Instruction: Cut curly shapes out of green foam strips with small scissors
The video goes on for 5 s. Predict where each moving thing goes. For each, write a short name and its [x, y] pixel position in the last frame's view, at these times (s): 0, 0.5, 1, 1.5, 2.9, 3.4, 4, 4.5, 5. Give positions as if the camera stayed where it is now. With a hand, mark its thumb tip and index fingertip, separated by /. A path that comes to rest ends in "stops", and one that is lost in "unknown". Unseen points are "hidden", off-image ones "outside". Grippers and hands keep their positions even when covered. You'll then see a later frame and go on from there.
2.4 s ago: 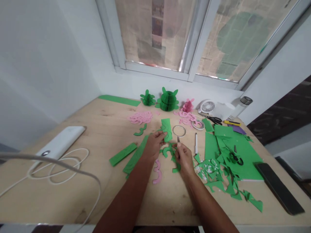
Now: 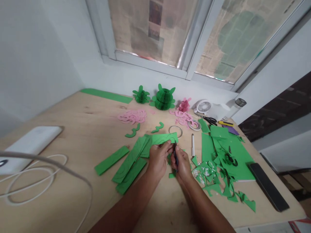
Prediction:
left hand: [174, 142]/[172, 143] [174, 143]/[172, 144] [175, 142]/[173, 143] [176, 143]/[174, 144] [176, 145]/[172, 149] [176, 145]/[173, 150] [175, 144]/[169, 148] stops

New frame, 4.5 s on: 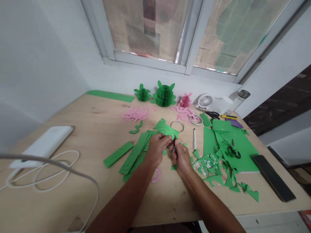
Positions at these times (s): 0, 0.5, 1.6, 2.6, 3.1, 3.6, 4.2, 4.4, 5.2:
left hand: [174, 137]/[168, 140] [174, 138]/[169, 141] [172, 137]/[168, 139] [172, 137]/[168, 140] [172, 138]/[167, 140] [171, 139]/[166, 141] [168, 142]/[164, 143] stops
right hand: [176, 140]/[172, 150] [176, 140]/[171, 150] [175, 140]/[171, 151] [175, 140]/[170, 151] [174, 140]/[170, 151] [172, 141]/[169, 153] [171, 143]/[168, 154] stops

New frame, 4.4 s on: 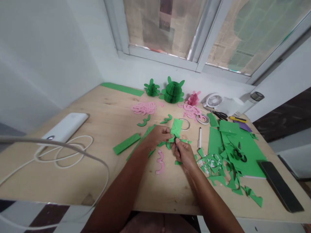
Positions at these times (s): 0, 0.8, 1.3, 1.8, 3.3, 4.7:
green foam strip with curved cutouts: [176, 128] [177, 128] [177, 130] [177, 130] [182, 131] [182, 134]

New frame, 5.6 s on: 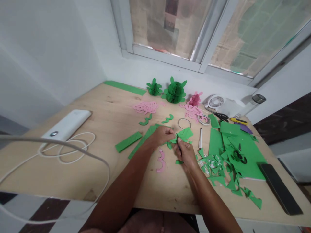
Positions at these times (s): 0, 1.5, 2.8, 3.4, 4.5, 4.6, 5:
small dark scissors: [178, 145] [198, 137] [188, 140] [193, 136] [183, 141] stops
green foam strip with curved cutouts: [183, 135] [188, 133] [182, 130] stops
left hand: [176, 137]/[174, 139] [181, 141]/[178, 142] [181, 134]/[176, 134] [181, 133]/[176, 133] [183, 132]/[179, 132] stops
right hand: [177, 138]/[175, 149] [191, 135]/[192, 141] [182, 138]/[179, 137] [191, 136]/[184, 138] [185, 135]/[182, 148] stops

